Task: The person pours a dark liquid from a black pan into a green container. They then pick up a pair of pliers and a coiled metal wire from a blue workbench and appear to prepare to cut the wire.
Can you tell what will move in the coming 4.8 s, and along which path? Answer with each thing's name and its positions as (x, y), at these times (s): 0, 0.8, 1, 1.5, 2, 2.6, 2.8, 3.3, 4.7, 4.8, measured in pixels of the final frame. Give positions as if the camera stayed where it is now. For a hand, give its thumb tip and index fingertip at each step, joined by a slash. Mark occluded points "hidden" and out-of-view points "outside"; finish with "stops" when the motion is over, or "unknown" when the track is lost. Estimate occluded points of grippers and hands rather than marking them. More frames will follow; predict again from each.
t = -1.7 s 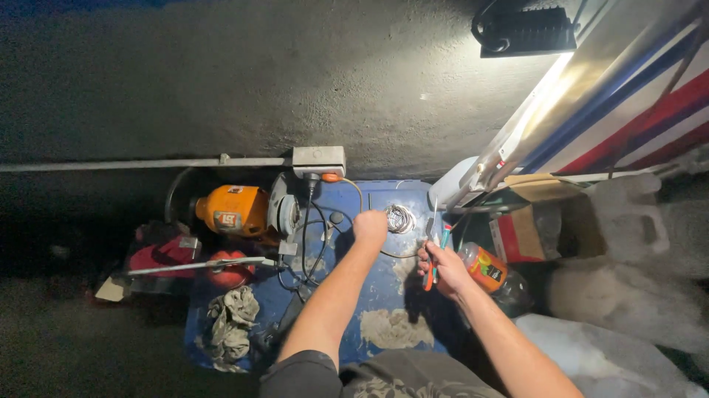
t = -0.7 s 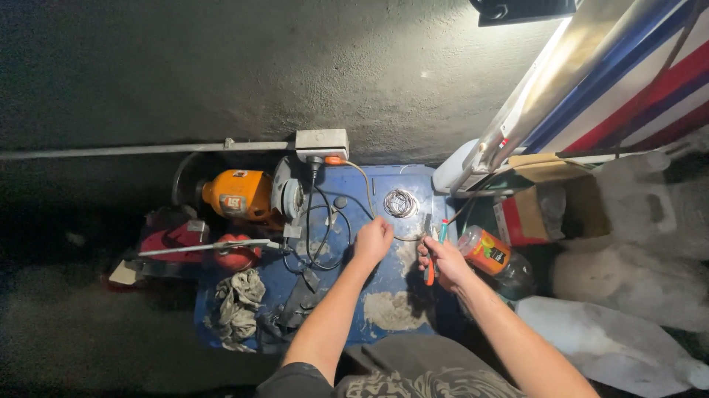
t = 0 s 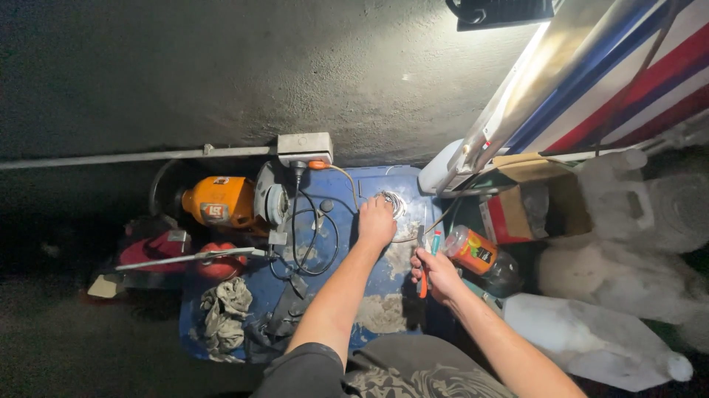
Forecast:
coil of metal wire rings: (390, 205) (390, 205) (392, 209) (395, 213) (391, 208) (378, 200) (393, 199) (403, 217) (389, 230) (397, 235)
left hand: (392, 222)/(387, 209) (399, 222)/(395, 214) (397, 217)/(397, 217) (403, 227)/(397, 222) (392, 206)/(396, 210) (384, 203)/(385, 206) (398, 214)/(395, 207) (410, 221)/(412, 226) (389, 239)/(390, 226) (395, 244)/(392, 231)

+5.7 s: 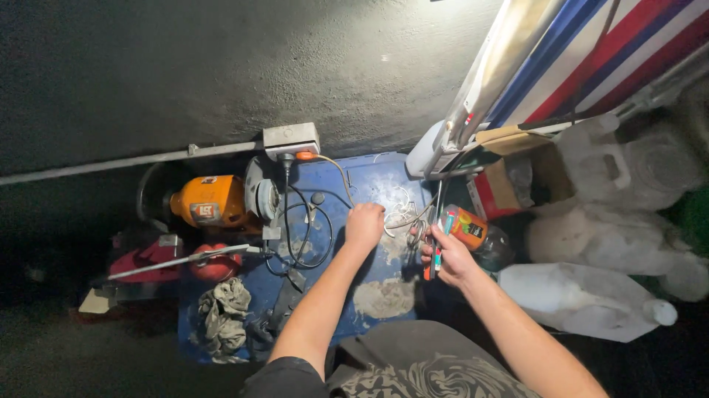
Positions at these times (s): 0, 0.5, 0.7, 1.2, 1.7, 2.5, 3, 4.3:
orange-handled pliers bunched with a teal tool: (436, 247) (440, 245) (439, 245) (440, 241) (443, 241) (438, 244) (439, 246) (373, 268)
coil of metal wire rings: (420, 232) (424, 234) (421, 232) (423, 229) (426, 228) (420, 232) (420, 234) (353, 269)
small metal clips: (394, 219) (394, 219) (394, 219) (394, 219) (390, 211) (384, 199) hidden (316, 280)
left hand: (382, 214)/(383, 212) (389, 210)/(387, 212) (391, 207)/(391, 209) (402, 197)/(403, 196) (406, 199)/(405, 203) (383, 190)/(381, 190) (378, 198)/(377, 194) (322, 277)/(321, 280)
right hand: (431, 222)/(425, 230) (437, 220)/(432, 227) (435, 219)/(430, 226) (435, 217)/(430, 224) (437, 218)/(432, 223) (433, 221)/(428, 227) (432, 222)/(427, 229) (357, 252)/(361, 261)

